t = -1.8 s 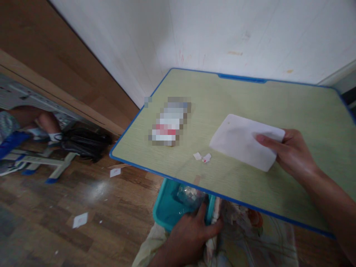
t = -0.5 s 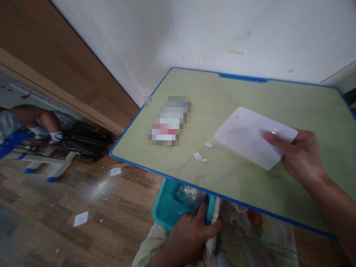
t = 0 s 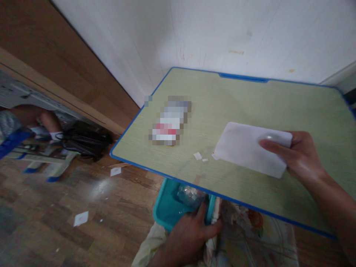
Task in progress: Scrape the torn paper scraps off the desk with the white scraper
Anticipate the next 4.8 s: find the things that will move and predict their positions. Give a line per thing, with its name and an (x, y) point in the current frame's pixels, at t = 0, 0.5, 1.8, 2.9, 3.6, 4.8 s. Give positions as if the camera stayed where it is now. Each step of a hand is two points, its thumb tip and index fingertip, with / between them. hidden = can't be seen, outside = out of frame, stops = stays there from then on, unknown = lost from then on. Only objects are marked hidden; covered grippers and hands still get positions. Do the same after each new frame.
white plastic scraper: (253, 149) (256, 141) (253, 157) (253, 158) (260, 148) hidden
red and white paper scrap: (215, 156) (224, 161) (224, 161) (224, 161) (224, 161) hidden
tiny white paper scrap: (205, 160) (205, 160) (213, 173) (214, 172) (215, 156) (214, 167)
right hand: (263, 146)/(268, 150) (266, 142)/(265, 142) (258, 151)/(263, 156) (260, 154)/(268, 159) (267, 146)/(269, 146) unknown

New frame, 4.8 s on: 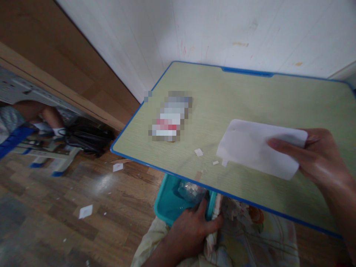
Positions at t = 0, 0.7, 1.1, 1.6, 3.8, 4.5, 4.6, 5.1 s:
white plastic scraper: hidden (261, 153) (259, 152) (264, 142) (271, 143) (264, 145) (263, 145) (266, 142)
tiny white paper scrap: (215, 162) (215, 162) (214, 160) (218, 146) (220, 147) (219, 150) (218, 151) (220, 147)

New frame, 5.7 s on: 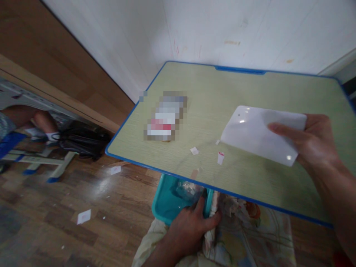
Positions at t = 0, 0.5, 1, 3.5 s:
right hand: (269, 128)/(270, 126) (267, 127)/(269, 126) (270, 143)/(268, 141) unknown

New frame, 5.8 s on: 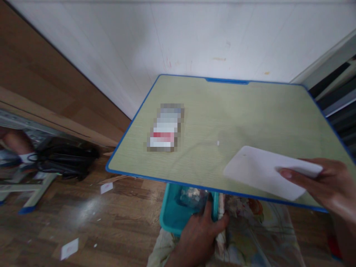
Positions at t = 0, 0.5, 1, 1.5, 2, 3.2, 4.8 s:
white plastic scraper: hidden hidden (259, 146) (255, 151) (250, 158) (248, 159) hidden
tiny white paper scrap: (218, 143) (218, 143) (219, 144) (208, 162) (209, 162) (208, 161) hidden
left hand: (207, 236)/(228, 213) (210, 234)/(228, 214) (209, 234)/(229, 215) (210, 235)/(229, 215) (212, 235)/(230, 215) (211, 235)/(229, 215) (214, 234)/(230, 216)

